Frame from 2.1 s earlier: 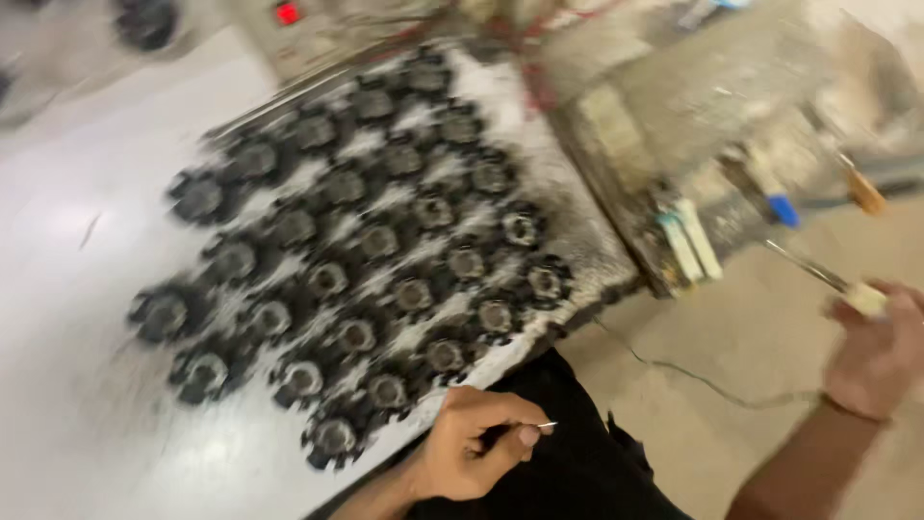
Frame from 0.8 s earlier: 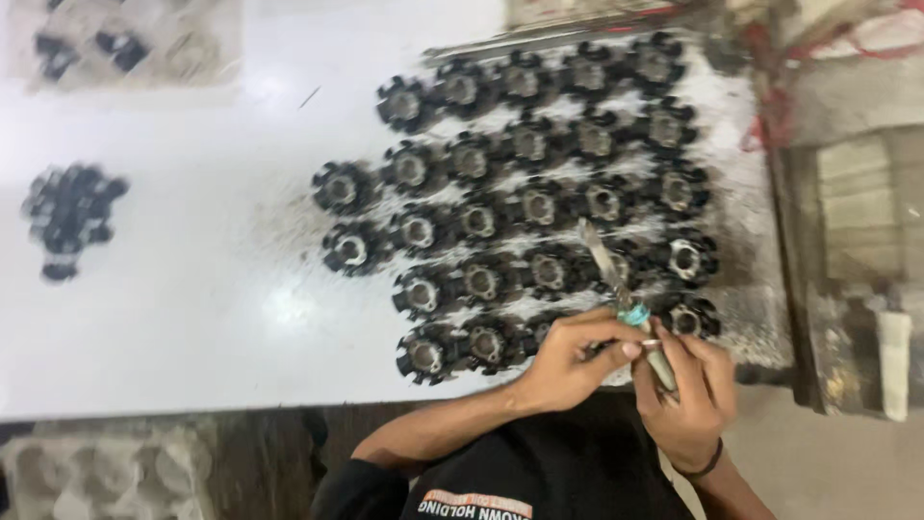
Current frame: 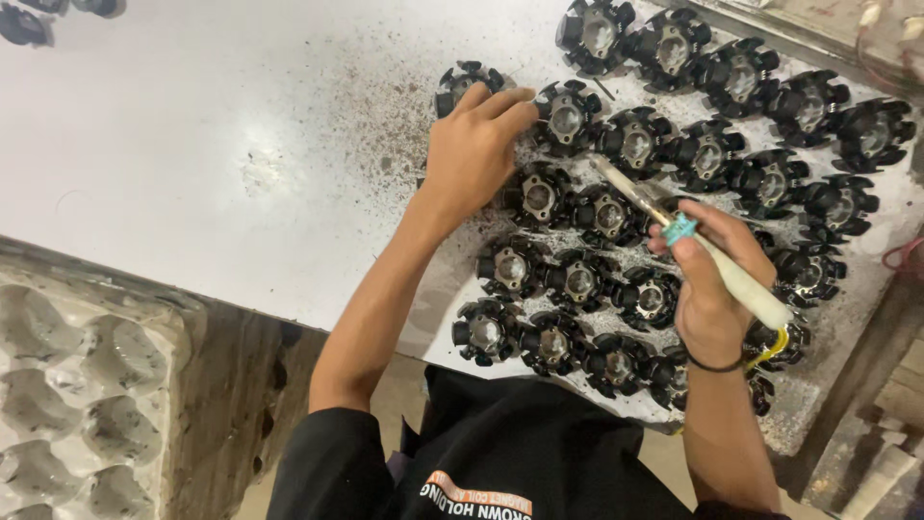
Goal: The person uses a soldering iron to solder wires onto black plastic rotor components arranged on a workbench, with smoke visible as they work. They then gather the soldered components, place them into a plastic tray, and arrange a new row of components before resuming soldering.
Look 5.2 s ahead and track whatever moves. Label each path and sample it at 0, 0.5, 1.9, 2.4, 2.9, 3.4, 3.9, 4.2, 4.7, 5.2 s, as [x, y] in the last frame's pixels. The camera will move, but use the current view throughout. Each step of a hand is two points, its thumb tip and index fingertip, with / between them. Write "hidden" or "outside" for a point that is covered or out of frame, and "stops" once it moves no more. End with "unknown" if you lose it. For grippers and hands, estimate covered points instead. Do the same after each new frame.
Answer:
white soldering iron with teal collar: [680, 230] [634, 185] [597, 265] [593, 245] [564, 349] [525, 342] [556, 401] [533, 424] [511, 419] [539, 311]
thin solder wire: hidden hidden [399, 309] [401, 314] [377, 343] [388, 339] [380, 350] [376, 356] [343, 340] [303, 319]
left hand: [503, 130]/[530, 115] [521, 148]/[536, 129] [509, 235]/[514, 209] [505, 223]/[516, 200] [469, 309]/[477, 285] [489, 308]/[494, 283] [440, 366]/[461, 339] [442, 370]/[456, 354] [460, 373]/[472, 353] [381, 250]/[386, 227]
right hand: [691, 244]/[685, 218] [655, 203]/[662, 178] [628, 285]/[635, 255] [621, 261]/[629, 238] [595, 372]/[603, 341] [565, 356]/[573, 328] [595, 412]/[596, 378] [571, 434]/[575, 405] [555, 435]/[559, 407] [584, 320]/[593, 283]

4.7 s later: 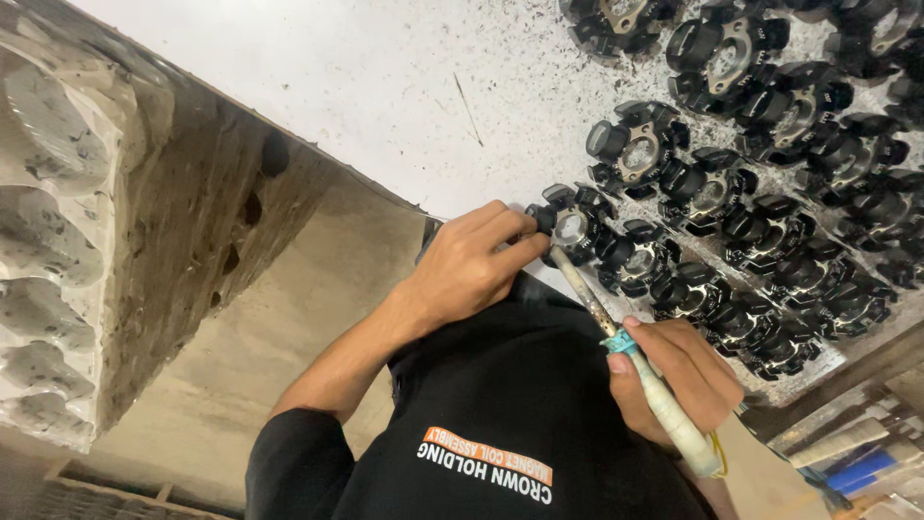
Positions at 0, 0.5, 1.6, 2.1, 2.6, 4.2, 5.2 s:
white soldering iron with teal collar: [622, 341] [724, 214] [747, 69] [773, 98] outside [869, 460] outside
thin solder wire: [391, 179] [350, 130] [396, 119] [372, 97] [433, 84] hidden hidden
left hand: [515, 260]/[542, 240] [502, 50]/[545, 3] [586, 42]/outside outside outside outside unknown
right hand: [620, 355]/[636, 327] [743, 239]/[765, 192] [769, 80]/[785, 41] [798, 122]/[830, 79] outside [864, 461]/[888, 458] outside

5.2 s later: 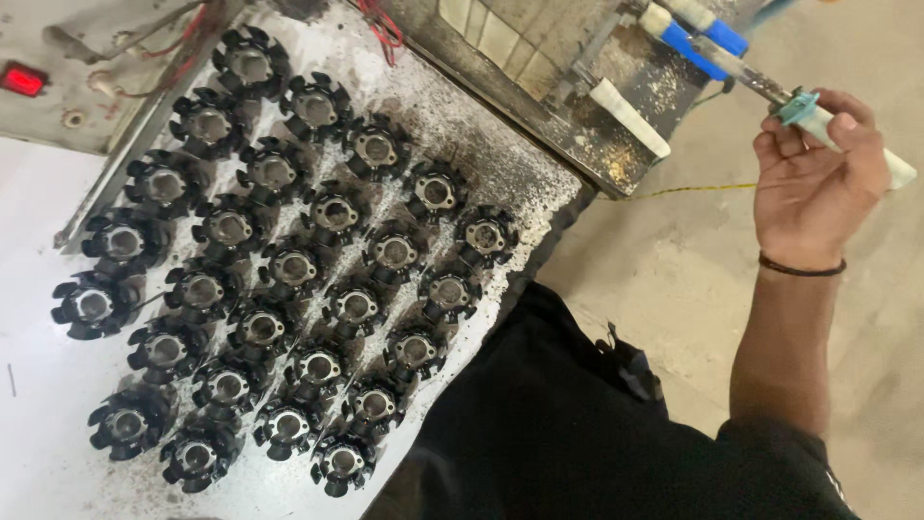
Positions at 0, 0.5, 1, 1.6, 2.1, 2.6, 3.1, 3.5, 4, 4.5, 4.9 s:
white soldering iron with teal collar: [795, 108] [664, 190] [590, 114] [599, 88] stops
white test probes with red leads: hidden hidden hidden hidden hidden hidden outside outside [520, 55] outside [568, 160]
right hand: [835, 129]/[816, 106] [702, 209]/[679, 192] [609, 155]/[617, 147] [336, 382]/[309, 393] outside [155, 518]/[164, 510] outside outside [586, 7]/outside outside [566, 158]/[545, 143]

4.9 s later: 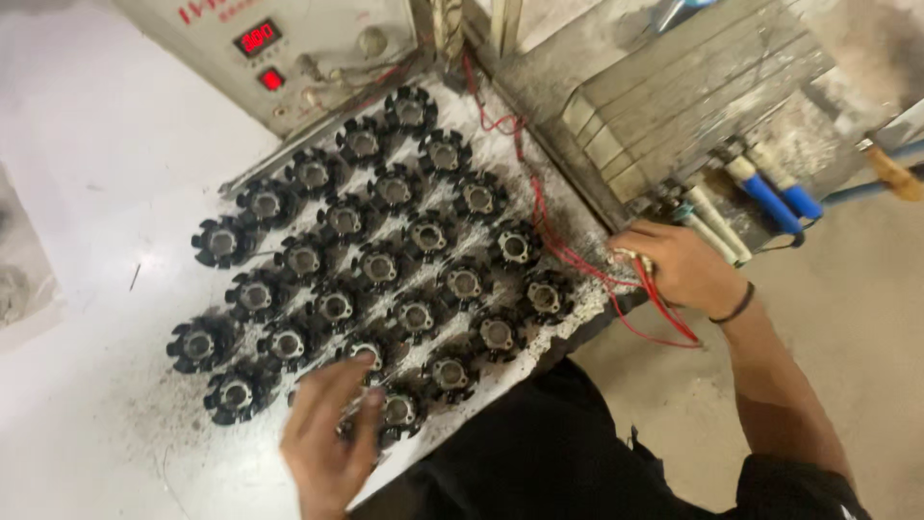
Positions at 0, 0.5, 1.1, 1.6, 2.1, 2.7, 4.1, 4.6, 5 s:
white test probes with red leads: [635, 261] [586, 297] [586, 254] [538, 237] [507, 188] [469, 139] [422, 167] [461, 218] [482, 262]
left hand: [369, 392]/[366, 368] [215, 486]/outside [227, 484]/[175, 512] [226, 480]/[171, 519] [225, 476]/[166, 518] [227, 475]/outside stops
right hand: [634, 260]/[619, 242] [579, 302]/[580, 292] [569, 262]/[570, 250] [534, 235]/[534, 224] [497, 188]/[501, 176] [457, 136]/[463, 129] [412, 173]/[418, 163] [451, 225]/[452, 214] [475, 267]/[475, 255]

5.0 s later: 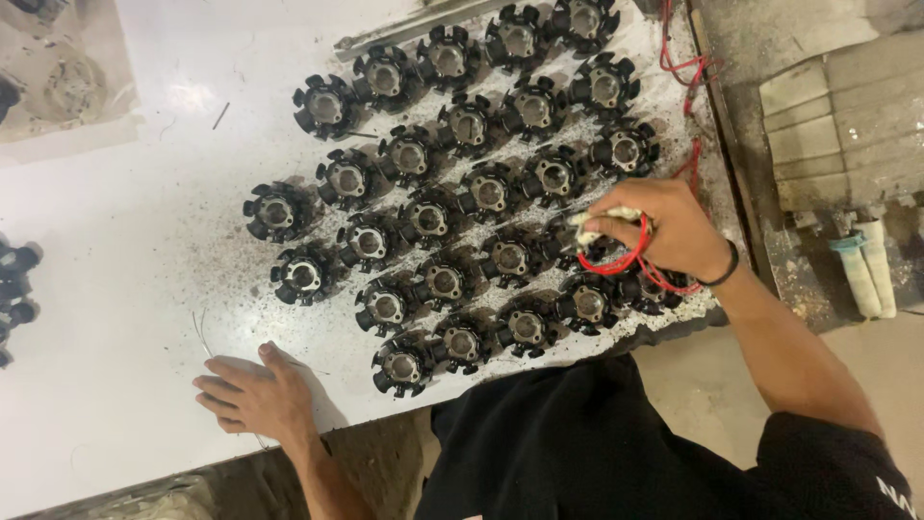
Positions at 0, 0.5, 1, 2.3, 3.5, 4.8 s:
white test probes with red leads: [603, 222] [606, 255] [621, 311] [567, 270] [503, 114] [412, 54]
right hand: [594, 225]/[597, 211] [603, 267]/[606, 254] [618, 316]/[624, 305] [554, 281]/[558, 266] [493, 119]/[499, 105] [392, 54]/[404, 42]

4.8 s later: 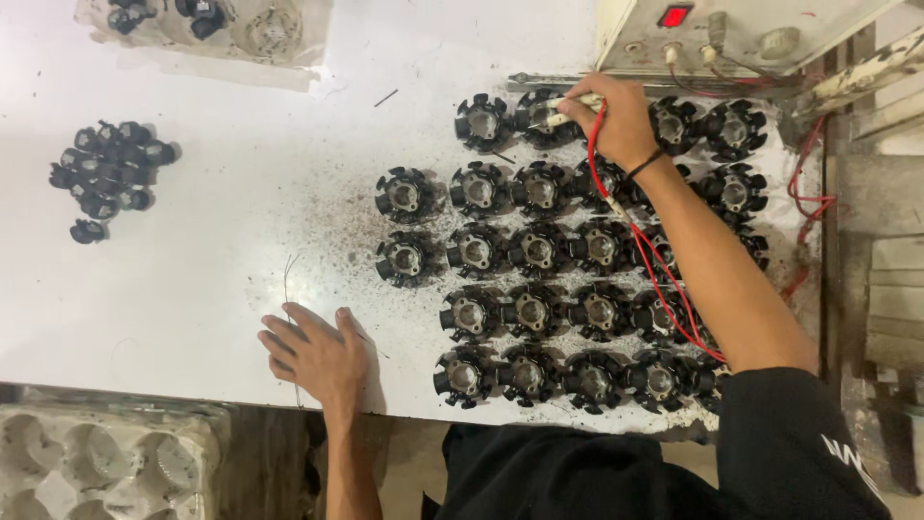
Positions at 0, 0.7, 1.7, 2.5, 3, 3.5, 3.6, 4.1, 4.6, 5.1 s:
white test probes with red leads: [572, 108] [571, 194] [552, 321] [563, 384] [552, 393] [482, 382] [503, 341] [496, 306] [500, 248] [502, 187]
right hand: [556, 103]/[569, 96] [559, 200]/[569, 191] [549, 327]/[551, 316] [556, 392]/[562, 383] [542, 404]/[549, 393] [487, 387]/[488, 374] [493, 353]/[496, 341] [495, 306]/[493, 297] [499, 247]/[502, 238] [498, 184]/[503, 177]

